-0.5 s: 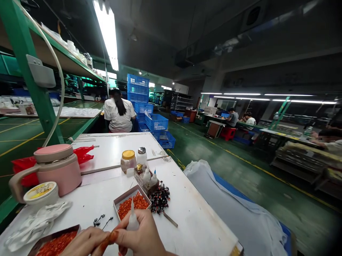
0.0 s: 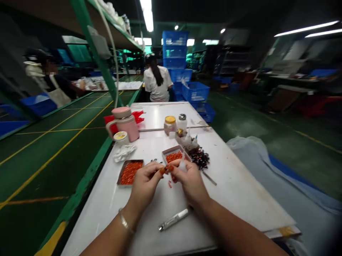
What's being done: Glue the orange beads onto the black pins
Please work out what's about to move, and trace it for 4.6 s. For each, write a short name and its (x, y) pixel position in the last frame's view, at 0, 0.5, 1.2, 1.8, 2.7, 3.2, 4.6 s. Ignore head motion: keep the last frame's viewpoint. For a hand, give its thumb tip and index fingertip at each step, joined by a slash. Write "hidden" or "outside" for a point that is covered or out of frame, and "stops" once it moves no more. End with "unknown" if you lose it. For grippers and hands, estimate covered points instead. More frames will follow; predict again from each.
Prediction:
white glue squeeze bottle: (182, 166) (182, 174) (181, 175) (183, 176) (175, 175) (179, 172) (182, 158)
small black pin: (166, 169) (164, 171) (164, 172) (165, 172) (161, 172) (162, 176) (159, 165)
left hand: (166, 169)/(169, 176) (166, 171)/(168, 177) (166, 172)/(167, 173) (167, 171)/(167, 174) (160, 167)/(156, 163) (166, 169)/(165, 168) (159, 165)/(161, 172)
right hand: (166, 167)/(167, 169) (166, 171)/(166, 169) (166, 173)/(165, 172) (167, 172)/(167, 173) (160, 177)/(162, 167) (168, 172)/(166, 169) (179, 159)/(176, 147)

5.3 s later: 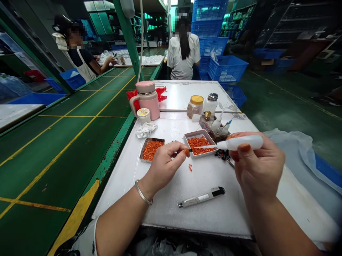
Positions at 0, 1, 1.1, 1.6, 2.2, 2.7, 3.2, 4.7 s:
white glue squeeze bottle: (242, 143) (241, 146) (241, 146) (241, 146) (242, 145) (238, 135) (199, 162) (194, 165)
small black pin: (190, 150) (191, 151) (191, 151) (191, 151) (191, 151) (186, 146) (165, 131) (166, 132)
left hand: (187, 151)/(189, 157) (188, 151)/(190, 158) (188, 152)/(190, 158) (188, 151)/(190, 159) (188, 151)/(190, 158) (185, 146)/(187, 151) (167, 134)/(167, 137) (168, 135)/(169, 138)
right hand: (240, 142)/(235, 139) (238, 144)/(234, 142) (238, 144)/(234, 142) (239, 144)/(234, 142) (240, 144)/(235, 141) (235, 138)/(240, 132) (198, 164)/(195, 167) (196, 166)/(193, 166)

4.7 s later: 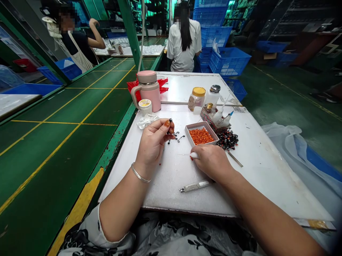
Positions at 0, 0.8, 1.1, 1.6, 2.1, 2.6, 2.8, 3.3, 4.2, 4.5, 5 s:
white glue squeeze bottle: (194, 155) (196, 154) (196, 154) (222, 140) (222, 141) (219, 142) (218, 141) (215, 141) (220, 146) stops
small black pin: (170, 120) (171, 121) (173, 122) (195, 140) (199, 144) (199, 143) (199, 143) stops
left hand: (172, 123)/(173, 126) (174, 123)/(174, 127) (175, 124)/(176, 127) (195, 140)/(197, 143) (198, 144)/(201, 148) (196, 145)/(199, 147) (195, 146)/(199, 146) (195, 145)/(195, 146) (197, 142)/(200, 146) stops
right hand: (197, 155)/(194, 156) (199, 155)/(195, 155) (200, 154)/(197, 155) (203, 141)/(203, 144) (204, 140)/(203, 144) (202, 141)/(203, 146) (201, 141)/(202, 147) (199, 140)/(202, 146) (202, 140)/(199, 141) (201, 141)/(198, 141) (199, 143)/(198, 137)

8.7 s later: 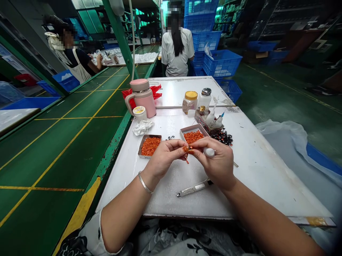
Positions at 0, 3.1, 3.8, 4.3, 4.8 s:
white glue squeeze bottle: (209, 151) (235, 132) (223, 138) (214, 142) (214, 142)
small black pin: hidden hidden hidden (176, 146) (184, 149)
right hand: (189, 149)/(191, 149) (221, 129)/(218, 128) unknown

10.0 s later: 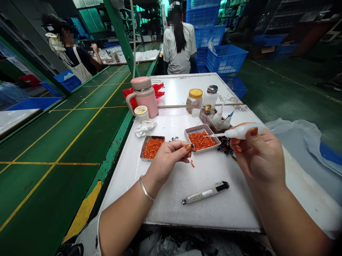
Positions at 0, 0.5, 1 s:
white glue squeeze bottle: (242, 132) (206, 159) (196, 160)
small black pin: (192, 146) (172, 131) (167, 129)
left hand: (193, 147)/(195, 151) (173, 134)/(175, 133) (169, 131)/(171, 132)
right hand: (247, 126)/(238, 129) (200, 162)/(201, 166) (198, 162)/(195, 163)

